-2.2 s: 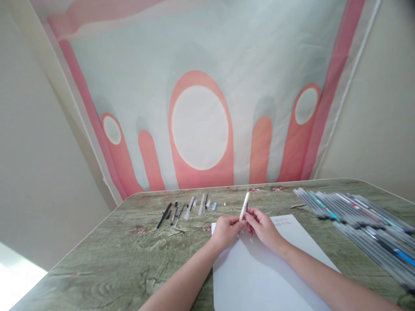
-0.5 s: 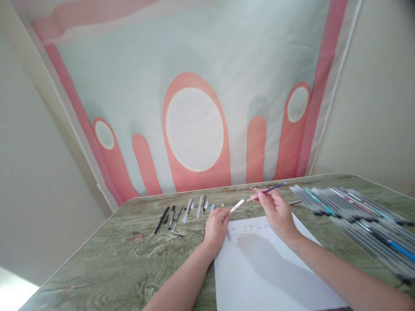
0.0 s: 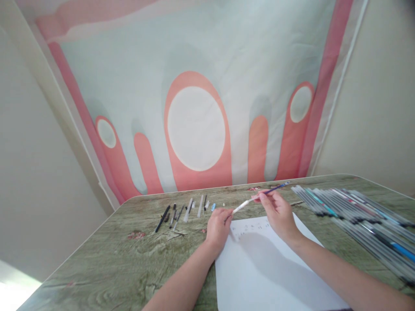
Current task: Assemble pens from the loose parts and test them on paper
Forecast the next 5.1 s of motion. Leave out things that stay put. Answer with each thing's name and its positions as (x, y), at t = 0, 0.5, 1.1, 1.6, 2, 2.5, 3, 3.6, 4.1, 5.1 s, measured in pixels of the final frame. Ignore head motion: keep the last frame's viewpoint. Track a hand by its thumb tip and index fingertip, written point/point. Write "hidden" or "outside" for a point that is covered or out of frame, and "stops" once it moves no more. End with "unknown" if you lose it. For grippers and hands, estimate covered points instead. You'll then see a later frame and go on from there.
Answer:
white pen barrel: (238, 209) (242, 210) (243, 213) (258, 209) (251, 211) (251, 211) (250, 214) (248, 216) (247, 217) (249, 212)
small white pen tip: (224, 205) (224, 205) (224, 205) (224, 205) (224, 205) (229, 204) (234, 203) stops
left hand: (232, 217)/(236, 214) (234, 219)/(239, 215) (239, 222)/(243, 219) (230, 218)/(234, 216) (222, 208)/(226, 203) (226, 207)/(229, 207) (232, 201)/(231, 196) (232, 203)/(231, 196) (234, 205)/(233, 197) (239, 206)/(236, 197)
right hand: (263, 196)/(260, 195) (256, 201)/(253, 200) (248, 211)/(245, 210) (257, 205)/(255, 208) (251, 214)/(249, 215) (251, 214)/(249, 214) (250, 216)/(248, 216) (248, 218)/(246, 218) (249, 219)/(246, 220) (252, 212)/(250, 215)

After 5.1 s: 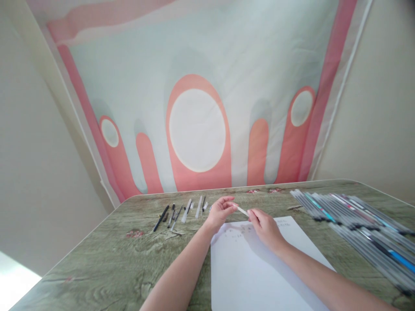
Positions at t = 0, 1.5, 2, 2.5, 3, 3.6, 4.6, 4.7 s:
white pen barrel: (246, 214) (248, 211) (247, 210) (264, 213) (276, 206) (265, 204) (275, 212) (275, 212)
small white pen tip: (234, 206) (235, 200) (235, 201) (242, 203) (255, 203) (251, 212) (261, 220) (260, 220)
left hand: (236, 208)/(234, 199) (236, 201)/(238, 202) (234, 201)/(237, 201) (240, 202)/(244, 204) (286, 265)/(276, 248) (287, 261)/(271, 236) stops
right hand: (249, 215)/(248, 217) (248, 215)/(251, 219) (249, 215)/(249, 215) (252, 210)/(247, 203) (260, 203)/(261, 203) (255, 208)/(257, 211) (263, 215)/(265, 219) (263, 215)/(265, 219)

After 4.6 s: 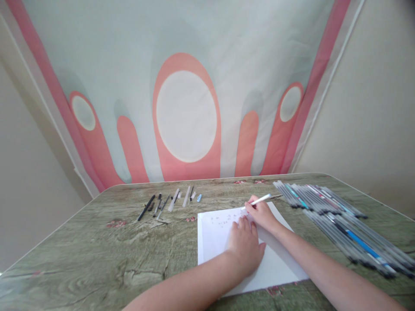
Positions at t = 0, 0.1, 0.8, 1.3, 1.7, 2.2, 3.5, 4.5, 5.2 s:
small white pen tip: (245, 208) (245, 208) (245, 208) (245, 208) (244, 208) (243, 203) (237, 202) hidden hidden
light blue pen cap: (199, 198) (199, 198) (199, 198) (199, 198) (199, 198) (199, 198) (225, 201) (234, 206) (234, 206)
left hand: (265, 243)/(254, 222) (266, 243)/(254, 222) (266, 243)/(254, 222) (265, 242)/(254, 222) (266, 243)/(253, 222) (253, 231)/(244, 226) (225, 204)/(227, 200) (235, 210)/(238, 207) (234, 209)/(237, 206)
right hand: (247, 204)/(249, 207) (247, 204)/(249, 207) (248, 204)/(250, 207) (248, 204)/(250, 207) (249, 204)/(250, 207) (248, 202)/(249, 203) (253, 199)/(250, 200) (259, 196)/(249, 202) (263, 194)/(257, 200)

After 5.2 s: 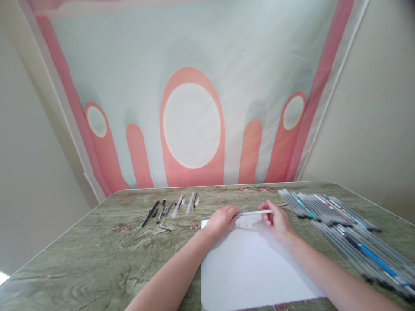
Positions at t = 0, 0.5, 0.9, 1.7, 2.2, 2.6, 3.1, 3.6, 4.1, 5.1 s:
white pen barrel: (257, 213) (256, 214) (253, 210) (257, 203) (285, 198) (286, 199) (284, 204) stops
light blue pen cap: (239, 214) (235, 215) (234, 209) (242, 187) (277, 187) (278, 191) stops
left hand: (239, 217)/(241, 214) (239, 219)/(242, 217) (237, 213)/(240, 211) (232, 204)/(232, 204) (234, 209)/(232, 212) (234, 210)/(230, 213) (234, 210)/(231, 212) (229, 209)/(229, 211) (190, 201)/(193, 199) (188, 209)/(188, 205)
right hand: (268, 202)/(262, 209) (266, 202)/(263, 212) (266, 202)/(261, 213) (257, 210)/(260, 218) (286, 205)/(292, 211) (287, 206)/(292, 213) (288, 207)/(293, 210) (270, 209)/(271, 212) (241, 242)/(242, 250) (236, 251)/(229, 247)

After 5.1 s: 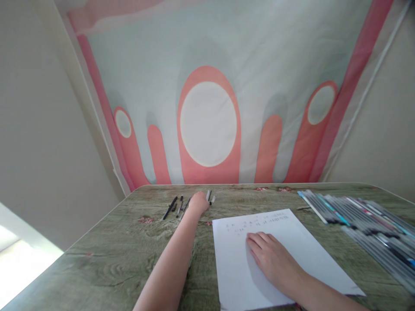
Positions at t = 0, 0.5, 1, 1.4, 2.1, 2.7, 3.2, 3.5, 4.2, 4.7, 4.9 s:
translucent pen barrel: (207, 197) (215, 189) (251, 210) (251, 214) (253, 213) (257, 210) (257, 209) (258, 208) (262, 207) stops
black ink refill: (210, 198) (210, 198) (210, 198) (210, 198) (205, 191) (231, 204) (233, 206) (236, 207) (244, 207) (257, 208) (258, 208)
left hand: (205, 205)/(205, 201) (214, 198)/(215, 199) (244, 216)/(243, 215) (206, 205)/(206, 206) (205, 199)/(203, 201) (219, 205)/(221, 206) (218, 206)/(220, 207) (220, 208)/(222, 208) (229, 208)/(231, 208) (244, 211)/(246, 208) (245, 213)/(247, 209)
right hand: (256, 249)/(247, 245) (253, 247)/(245, 244) (247, 207)/(246, 213) (250, 210)/(247, 215) (253, 209)/(251, 209) (257, 209)/(259, 209) stops

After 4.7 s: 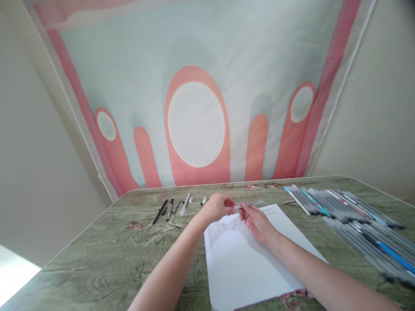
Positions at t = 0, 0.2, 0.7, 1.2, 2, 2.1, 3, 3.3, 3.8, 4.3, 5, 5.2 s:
small dark pen tip: (202, 204) (202, 204) (202, 204) (202, 204) (201, 204) (201, 204) (233, 202) (234, 203) (236, 202) stops
left hand: (233, 211)/(235, 207) (234, 212)/(236, 208) (235, 211)/(234, 212) (237, 211)/(236, 213) (204, 202)/(203, 202) (202, 204)/(200, 204) (234, 202)/(233, 200) (234, 201)/(233, 201) (237, 203)/(235, 201) stops

